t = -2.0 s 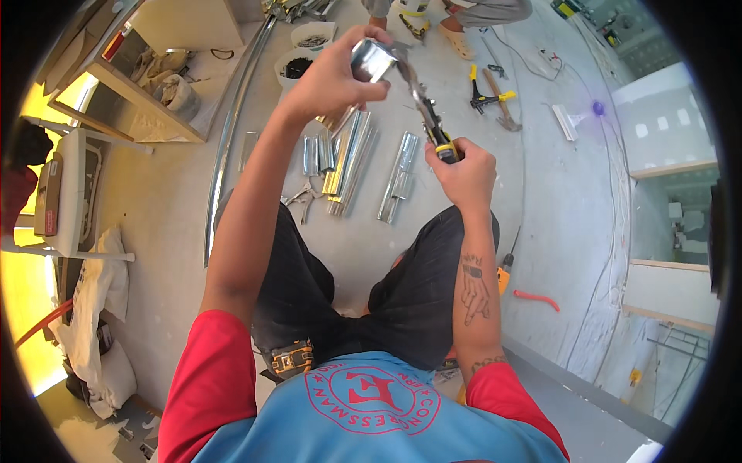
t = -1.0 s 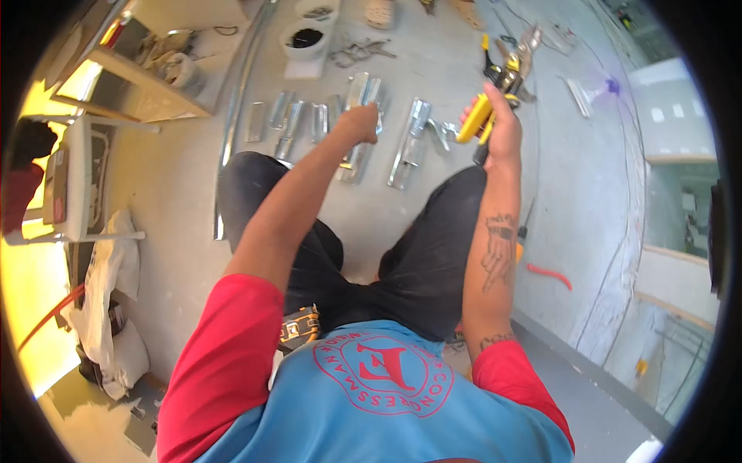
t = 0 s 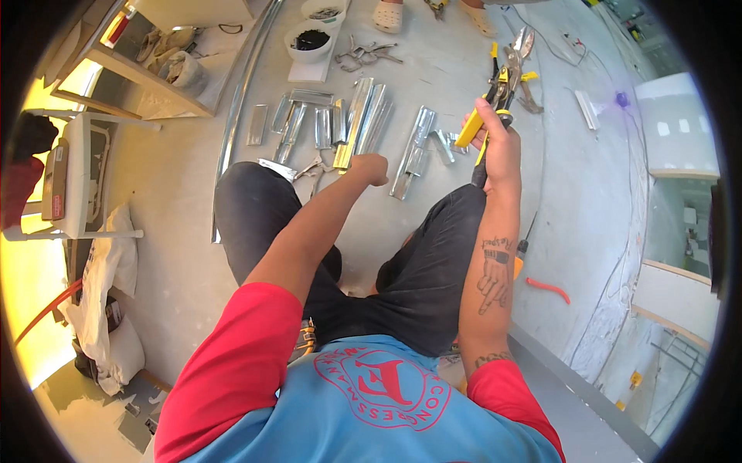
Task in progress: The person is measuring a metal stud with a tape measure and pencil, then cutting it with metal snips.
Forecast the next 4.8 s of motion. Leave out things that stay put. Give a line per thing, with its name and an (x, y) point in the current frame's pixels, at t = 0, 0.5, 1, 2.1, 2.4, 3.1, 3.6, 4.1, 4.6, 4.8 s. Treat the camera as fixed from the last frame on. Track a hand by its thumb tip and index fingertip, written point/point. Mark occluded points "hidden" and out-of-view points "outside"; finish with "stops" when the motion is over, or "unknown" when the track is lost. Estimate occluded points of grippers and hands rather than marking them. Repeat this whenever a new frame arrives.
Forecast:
yellow and black metal snips: (501, 93) (495, 92) (505, 91) (413, 199) (395, 221) hidden hidden hidden hidden (441, 220)
medium-length metal stud piece: (412, 153) (410, 147) (426, 138) (420, 144) stops
left hand: (381, 177)/(376, 170) (409, 199)/(393, 180) (426, 190)/(411, 167) (293, 220)/(305, 215) (287, 222)/(302, 224) (269, 222)/(288, 223) (277, 223)/(298, 225) (326, 349)/(295, 319) (286, 193)/(275, 202) (284, 166)/(277, 180)
right hand: (477, 98)/(471, 106) (477, 92)/(462, 101) (490, 96)/(468, 106) (410, 206)/(415, 199) (399, 230)/(399, 219) unknown

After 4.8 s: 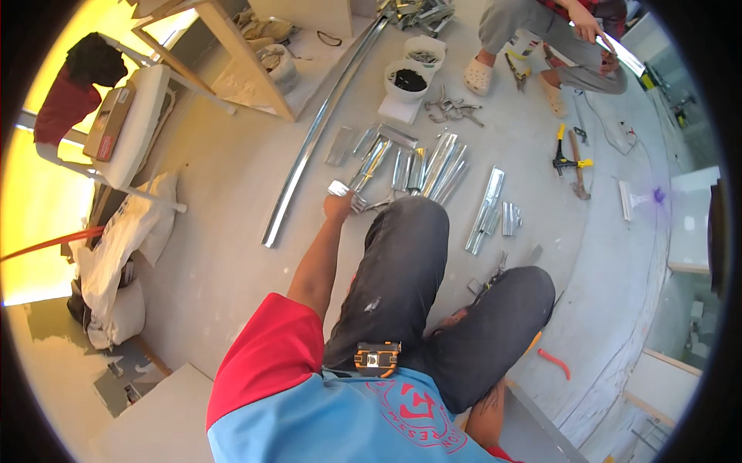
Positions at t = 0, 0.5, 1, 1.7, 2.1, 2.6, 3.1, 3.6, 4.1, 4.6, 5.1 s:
long metal stud: (314, 130) (314, 130) (314, 130) (333, 65) (323, 55) (338, 58) outside (255, 269) (317, 417) (419, 286) (423, 298)
short metal stud offcut: (345, 194) (367, 137) (361, 139) (353, 141) (353, 141) (353, 141) hidden hidden hidden hidden hidden
left hand: (344, 187)/(333, 198) (381, 150)/(369, 146) (357, 148)/(347, 134) (288, 157)/(281, 147) (263, 133)/(257, 130) (272, 192)/(263, 187) (236, 221)/(222, 211) (156, 208)/(133, 201) (196, 228)/(175, 172) (184, 202)/(178, 190) (182, 175)/(179, 151)

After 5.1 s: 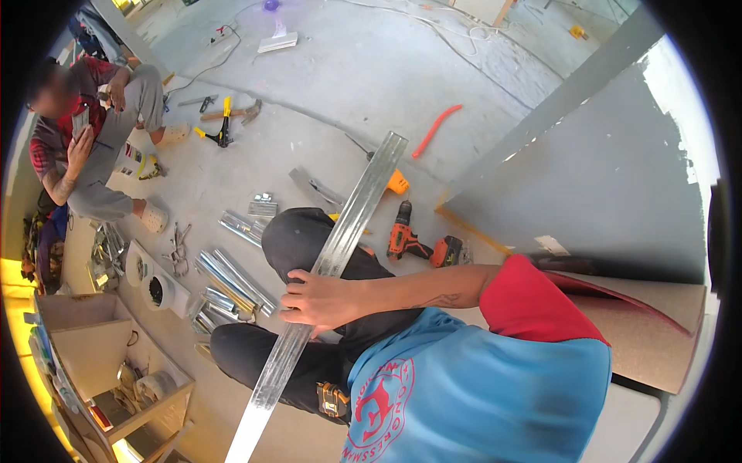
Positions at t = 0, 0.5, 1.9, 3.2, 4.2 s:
long metal stud: (296, 336) (279, 362) (246, 387) (252, 349) (240, 354)
left hand: outside outside (200, 425)/(211, 438) (294, 304)/(265, 284) (243, 313)/(237, 306)
right hand: (316, 333)/(292, 312) (302, 366)/(272, 344) (249, 380)/(243, 373) (342, 234)/(342, 216) (332, 219)/(336, 212)

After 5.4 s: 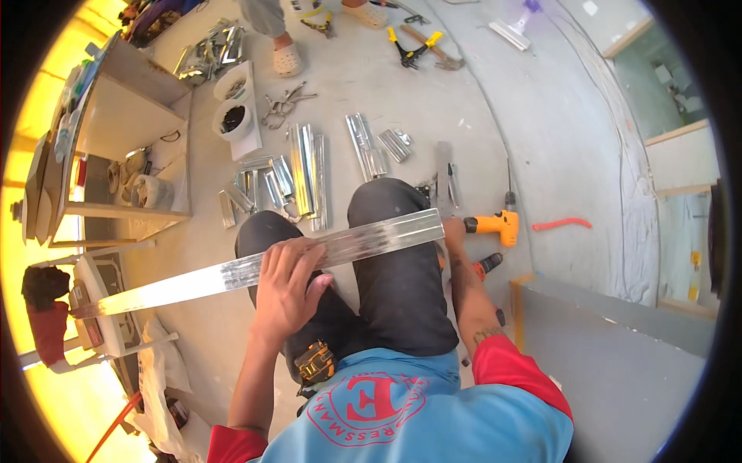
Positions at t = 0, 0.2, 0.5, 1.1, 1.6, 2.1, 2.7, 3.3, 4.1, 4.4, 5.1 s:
long metal stud: (261, 266) (253, 274) (264, 270) (276, 268) (289, 263) (286, 264) (283, 264) (283, 265) (287, 262) (288, 264) (276, 265)
steel try square: (444, 179) (444, 198) (506, 198) (442, 197) (447, 187) (443, 186) (438, 184) (439, 185) (445, 189) (491, 214) (498, 217)
yellow pencil: hidden hidden (531, 266) (468, 279) (476, 246) (448, 246) (445, 243) (445, 250) (442, 290) (477, 296) (491, 289)
left hand: (327, 273)/(319, 244) (333, 278)/(323, 247) (416, 297)/(417, 254) (405, 277)/(423, 238) (399, 263)/(422, 226) (397, 265)/(420, 226) (398, 267)/(418, 227) (395, 264)/(420, 226) (397, 265)/(416, 224) (405, 264)/(414, 215) (397, 242)/(385, 213)
right hand: (432, 219)/(442, 221) (451, 209)/(456, 213) (513, 232)/(515, 233) (501, 252)/(480, 251) (479, 250)/(482, 231) (448, 240)/(451, 228) (445, 238)/(446, 229) (445, 247)/(446, 236) (430, 253)/(429, 267) (476, 249)/(473, 267) (422, 233)/(432, 235)

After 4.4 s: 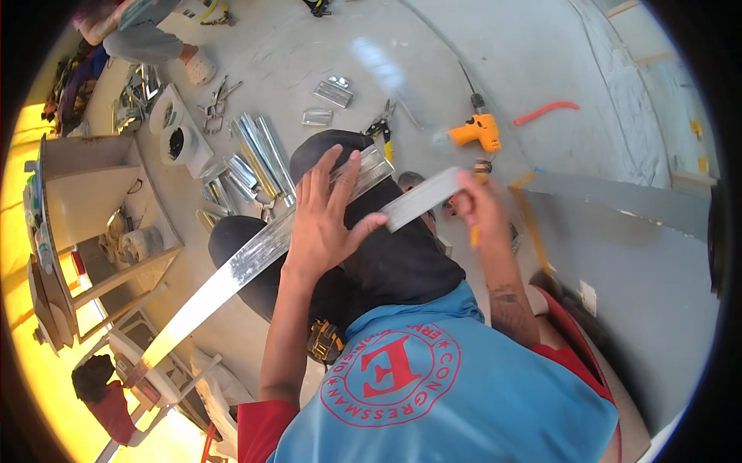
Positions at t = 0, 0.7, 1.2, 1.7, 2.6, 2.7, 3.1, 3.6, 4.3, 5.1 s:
yellow and black metal snips: (381, 128) (381, 128) (381, 128) (380, 124) (308, 279) (303, 289) (274, 304) (261, 319) (204, 371) (210, 353)
long metal stud: (255, 257) (241, 264) (255, 252) (243, 251) (154, 270) (149, 276) (143, 287) (142, 300) stops
yellow pencil: (477, 220) (494, 206) (503, 199) stops
left hand: (378, 212)/(365, 158) (355, 194)/(333, 167) (347, 205)/(327, 163) (347, 192)/(321, 154) (289, 141)/(250, 106) (283, 139)/(247, 105) (280, 143)/(244, 107) (283, 158)/(243, 120) (284, 146)/(249, 113) (275, 138)/(259, 116)
right hand: (457, 170)/(461, 190) (407, 165)/(419, 164) (384, 140)/(414, 124) (389, 146)/(404, 139) (391, 235)/(395, 171) (386, 234)/(392, 165) (379, 228)/(385, 149) (377, 225)/(384, 142) (375, 236)/(381, 146) (374, 236)/(379, 157)

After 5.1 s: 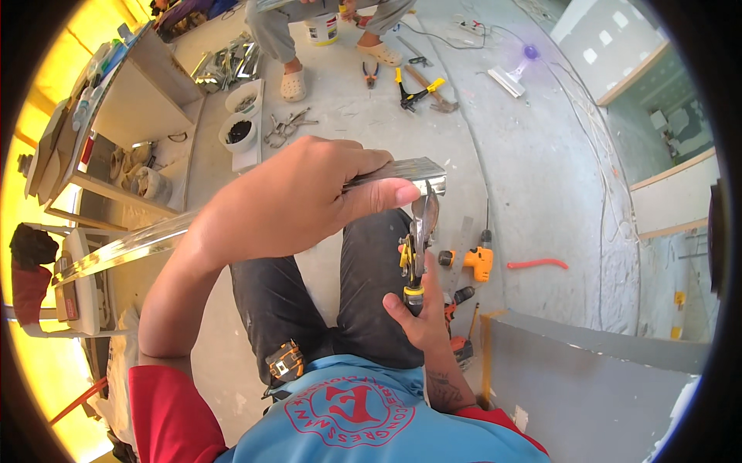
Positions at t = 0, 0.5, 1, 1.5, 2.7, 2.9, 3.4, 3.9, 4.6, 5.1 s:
yellow and black metal snips: (416, 251) (423, 258) (422, 266) (424, 277) (471, 231) (456, 255) (452, 226) (409, 273) (482, 270) (482, 270)
long metal stud: (213, 220) (219, 222) (220, 234) (233, 243) (249, 284) (253, 305) (176, 301) (171, 292) (130, 336) (102, 306)
left hand: (408, 194)/(380, 171) (400, 197)/(374, 163) (397, 226)/(377, 182) (400, 253)/(383, 194) (374, 267)/(386, 228) (372, 299)/(388, 272) (189, 273)/(164, 292) (187, 268)/(190, 275) (268, 321)/(294, 309) (265, 296)/(283, 293)
right hand: (382, 293)/(411, 241) (396, 296)/(411, 276) (398, 291)/(417, 268) (397, 293)/(415, 279) (446, 262)/(450, 240) (450, 282)/(442, 247) (445, 260)/(441, 224) (434, 284)/(435, 246) (509, 291)/(510, 267) (484, 276)/(486, 252)

